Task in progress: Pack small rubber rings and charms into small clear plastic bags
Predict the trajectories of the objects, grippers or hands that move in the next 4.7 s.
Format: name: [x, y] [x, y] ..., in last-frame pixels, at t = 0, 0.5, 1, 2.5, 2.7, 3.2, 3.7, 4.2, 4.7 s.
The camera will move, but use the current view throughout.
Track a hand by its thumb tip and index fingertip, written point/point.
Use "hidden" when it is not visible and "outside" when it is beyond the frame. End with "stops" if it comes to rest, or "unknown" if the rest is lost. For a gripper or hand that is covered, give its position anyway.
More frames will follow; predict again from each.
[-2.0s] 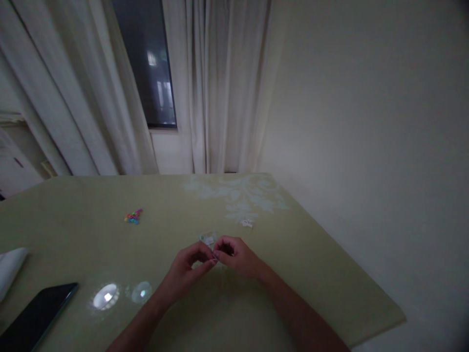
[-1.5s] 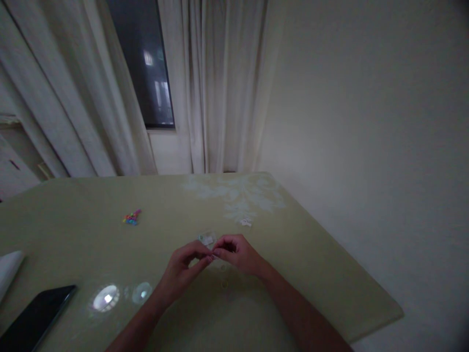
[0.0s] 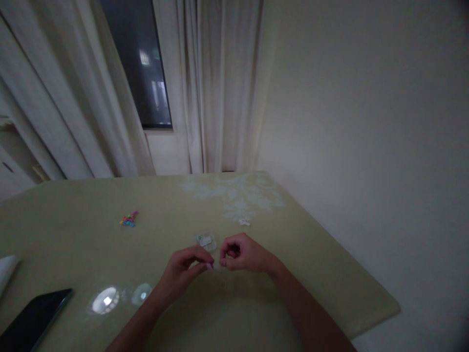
small clear plastic compartment box: [206, 242] [206, 242] [206, 242] [214, 256] [212, 251] [208, 245] stops
bunch of pink rubber rings: [210, 266] [212, 260] [207, 250] hidden [208, 240] stops
yellow rubber ring: [224, 271] [224, 271] [224, 271] [224, 271] [224, 271] [224, 270] [232, 245] [214, 258] [188, 237]
left hand: [212, 263]/[211, 266] [213, 260]/[212, 261] [209, 251]/[209, 246] [206, 267]/[210, 240] [204, 261]/[207, 238] [191, 261]/[192, 261] [197, 253]/[196, 259] [212, 259]/[215, 255] [190, 236]/[184, 242]
right hand: [222, 266]/[221, 263] [214, 261]/[215, 259] [206, 254]/[205, 252] [218, 248]/[217, 251] [220, 241]/[216, 243] [228, 268]/[223, 269] [232, 246]/[231, 246] [212, 257]/[216, 258] [201, 278]/[200, 273]

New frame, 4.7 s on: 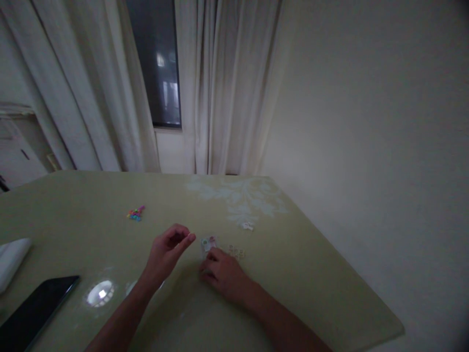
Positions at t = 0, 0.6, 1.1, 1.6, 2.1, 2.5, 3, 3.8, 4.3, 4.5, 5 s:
yellow rubber ring: [193, 236] [190, 231] [192, 231] [201, 245] [204, 254] [204, 252] [206, 259] [214, 262] [214, 259] [210, 254] [209, 253]
left hand: [194, 235]/[188, 240] [190, 231]/[188, 228] [193, 231]/[190, 231] [203, 244]/[200, 245] [208, 251]/[199, 255] [210, 249]/[210, 250] [211, 256]/[201, 264] [217, 261]/[217, 259] [216, 259]/[217, 258] [212, 253]/[212, 254] [210, 252]/[208, 254]
right hand: [200, 278]/[200, 273] [207, 269]/[208, 263] [212, 239]/[212, 239] [240, 244]/[238, 245] [239, 249]/[237, 248] [243, 252]/[242, 253] [243, 243]/[243, 246] [219, 255]/[221, 257] [219, 254]/[220, 257] [225, 274]/[221, 272] [226, 297]/[222, 292]

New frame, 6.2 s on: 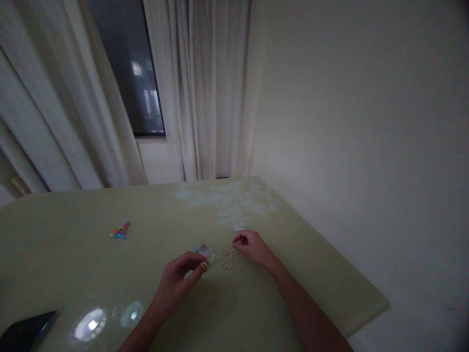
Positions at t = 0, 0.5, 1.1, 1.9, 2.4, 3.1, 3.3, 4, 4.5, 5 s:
bunch of pale pink rubber rings: [226, 259] [226, 259] [226, 259] [226, 259] [226, 259] [226, 259] [226, 259] [226, 259] [212, 262] [208, 262]
left hand: [206, 264]/[205, 264] [205, 264]/[205, 265] [207, 263]/[211, 258] [193, 260]/[204, 259] [191, 264]/[207, 258] [209, 264]/[213, 261] [210, 265]/[215, 261] [203, 259]/[201, 259] [208, 263]/[210, 260] [206, 261]/[210, 256]
right hand: [234, 245]/[233, 244] [234, 270]/[233, 268] [210, 264]/[215, 266] [231, 239]/[229, 239] [239, 254]/[237, 254] [211, 268]/[216, 266] [211, 266]/[215, 265] [226, 254]/[224, 255] [213, 259]/[216, 262] [220, 260]/[219, 257]

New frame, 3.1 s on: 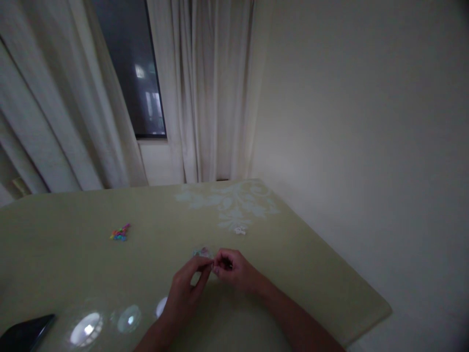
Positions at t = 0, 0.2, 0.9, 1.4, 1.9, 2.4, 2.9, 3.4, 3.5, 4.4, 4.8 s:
bunch of pale pink rubber rings: [226, 262] [226, 262] [226, 262] [213, 265] [209, 266] [211, 268] [210, 266] [208, 266] [209, 266] stops
left hand: [209, 267]/[213, 264] [210, 268]/[216, 264] [204, 263]/[202, 263] [209, 267]/[210, 264] [206, 265]/[211, 259] [210, 266]/[210, 266] [207, 266]/[211, 264] [207, 266]/[209, 265] [208, 267]/[211, 265] [211, 271]/[212, 270] [210, 269]/[214, 267]
right hand: [211, 272]/[216, 270] [211, 270]/[215, 269] [226, 257]/[225, 258] [214, 262]/[217, 265] [220, 263]/[219, 261] [218, 258]/[222, 261] [213, 261]/[215, 266] [229, 276]/[227, 274] [227, 273]/[225, 271] [235, 254]/[235, 251] [233, 263]/[232, 262]

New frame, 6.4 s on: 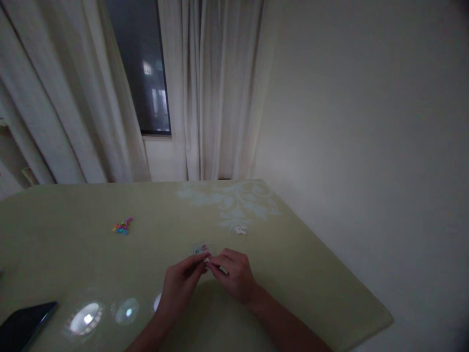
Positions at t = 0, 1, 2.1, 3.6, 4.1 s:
small clear plastic compartment box: [202, 251] [204, 262] [212, 269] stops
clear plastic lid with white label: [240, 230] [240, 230] [229, 250] [214, 265] [214, 267]
left hand: [208, 262]/[211, 256] [198, 272]/[201, 246] [200, 285]/[205, 251] [208, 282]/[215, 258] [206, 286]/[213, 263]
right hand: [207, 265]/[205, 267] [211, 264]/[212, 265] [222, 254]/[222, 246] [214, 288]/[208, 263] [213, 293]/[210, 267]

